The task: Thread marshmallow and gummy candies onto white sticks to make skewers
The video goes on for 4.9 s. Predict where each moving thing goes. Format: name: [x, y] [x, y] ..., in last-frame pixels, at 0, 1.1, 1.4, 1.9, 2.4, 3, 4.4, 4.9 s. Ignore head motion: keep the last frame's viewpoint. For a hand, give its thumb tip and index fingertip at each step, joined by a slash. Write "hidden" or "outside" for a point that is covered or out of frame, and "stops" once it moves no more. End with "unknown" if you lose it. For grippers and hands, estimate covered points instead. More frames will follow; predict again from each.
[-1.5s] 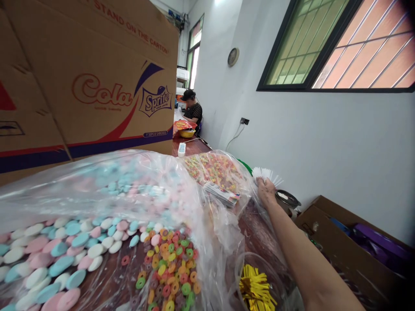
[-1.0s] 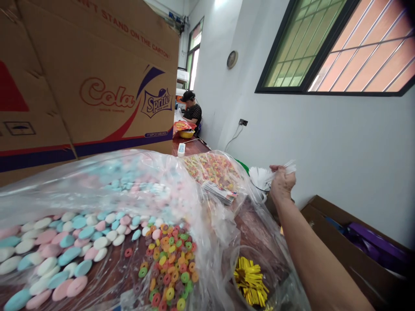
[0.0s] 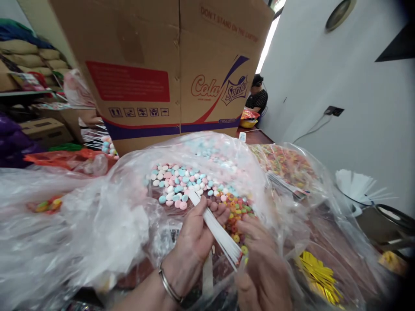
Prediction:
bundle of white sticks: [214, 226] [153, 229] [151, 232] [147, 233] [152, 232] [159, 233] [163, 231] [165, 232]
single white stick: hidden hidden hidden hidden [168, 216] [174, 218] [176, 226] [181, 224]
pink marshmallow: hidden hidden hidden hidden hidden hidden [178, 217] [180, 226]
left hand: [208, 199]/[211, 205] [168, 215]/[172, 220] [163, 221]/[164, 225] [162, 225]/[161, 231] [166, 223]/[165, 229] [172, 227]/[171, 231] [177, 228]/[174, 237] [180, 227]/[176, 243]
right hand: [236, 268]/[237, 238] [190, 202]/[186, 205] [182, 206]/[177, 202] [177, 204]/[173, 206] [178, 206]/[175, 206] [185, 209]/[178, 208] [176, 220]/[169, 219] [216, 205]/[214, 209]

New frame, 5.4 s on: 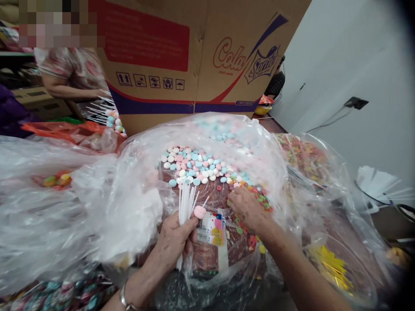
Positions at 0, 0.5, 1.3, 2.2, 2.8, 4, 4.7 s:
bundle of white sticks: [184, 216] [189, 217] [190, 217] [188, 216] [182, 216] [173, 217] [179, 217]
single white stick: [202, 209] [205, 211] [206, 211] [202, 217] [201, 209] [193, 207] [199, 208]
pink marshmallow: [200, 212] [203, 214] [204, 215] [202, 218] [198, 213] [191, 211] [197, 212]
green gummy ring: hidden [214, 195] [213, 199] [205, 211] [202, 206] [194, 203] [200, 204]
white marshmallow: hidden hidden hidden hidden [213, 176] [204, 191] [209, 188]
left hand: [201, 213]/[195, 230] [204, 217]/[200, 227] [202, 220]/[200, 227] [205, 215]/[200, 228] [197, 217]/[193, 234] [192, 216]/[187, 235] [196, 217]/[190, 230]
right hand: [234, 202]/[232, 206] [213, 196]/[212, 192] [211, 201]/[212, 200] [206, 211]/[201, 207] [210, 180]/[206, 178] [208, 190]/[204, 190] [209, 188]/[211, 185]

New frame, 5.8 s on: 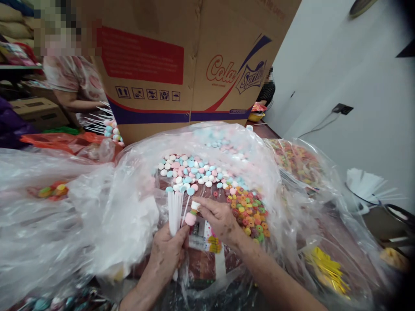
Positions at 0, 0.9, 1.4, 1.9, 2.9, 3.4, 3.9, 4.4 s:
white marshmallow: [196, 205] [201, 212] [202, 212] [202, 212] [201, 219] [198, 214] stops
orange gummy ring: hidden hidden hidden hidden [204, 214] [202, 207] stops
right hand: [200, 208]/[190, 200] [233, 197]/[228, 198] [230, 200]/[224, 200] [230, 200]/[224, 199] [203, 216]/[200, 214] [196, 188]/[193, 190] [200, 190]/[195, 189] [194, 189]/[190, 189]

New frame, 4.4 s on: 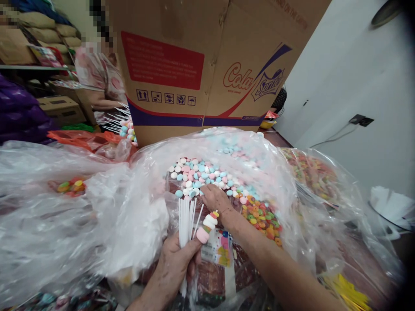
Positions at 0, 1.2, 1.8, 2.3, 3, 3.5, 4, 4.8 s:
single white stick: [204, 232] [204, 229] [202, 231] [210, 225] [206, 227] [391, 242] [357, 267] [357, 267]
pink marshmallow: [202, 235] [202, 232] [201, 234] [211, 222] [207, 224] [391, 236] [354, 264] [354, 264]
green gummy ring: [206, 228] [206, 225] [204, 229] [214, 216] [210, 218] [392, 227] [347, 255] [347, 255]
white marshmallow: [210, 222] [208, 218] [205, 222] [217, 210] [212, 211] [389, 219] [341, 248] [341, 248]
orange gummy ring: [214, 214] [212, 212] [206, 216] [219, 204] [214, 205] [382, 210] hidden hidden
blue and white marshmallow: hidden [214, 206] [206, 212] [221, 199] [215, 201] [386, 204] [334, 238] [334, 238]
right hand: [204, 194]/[200, 194] [215, 207]/[211, 200] [211, 217]/[199, 209] [218, 206]/[214, 192] [207, 219]/[210, 192] [377, 218]/[368, 193] [363, 226]/[355, 215] [228, 197]/[222, 197]

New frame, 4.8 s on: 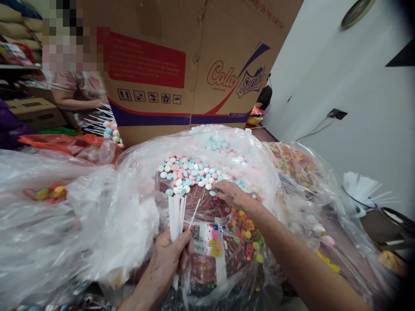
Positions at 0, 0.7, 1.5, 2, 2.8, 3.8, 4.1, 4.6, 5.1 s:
blue and white marshmallow: hidden hidden hidden [214, 205] [205, 204] [213, 198] [209, 198] [204, 201] [201, 206]
right hand: [218, 192]/[212, 192] [225, 195]/[224, 199] [208, 190]/[205, 182] [217, 199]/[216, 204] [207, 206]/[204, 205] [213, 198]/[216, 195] [209, 198]/[210, 193] [206, 203]/[201, 197] [206, 210]/[197, 200]

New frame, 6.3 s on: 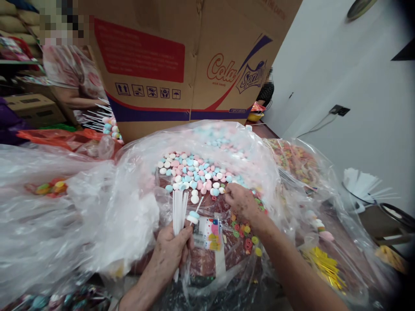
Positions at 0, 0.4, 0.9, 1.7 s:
red gummy ring: [214, 198] [214, 198] [214, 198] [206, 197]
right hand: [229, 195]/[226, 198] [222, 202]/[219, 207] [218, 199]/[218, 204] [206, 199]/[203, 196]

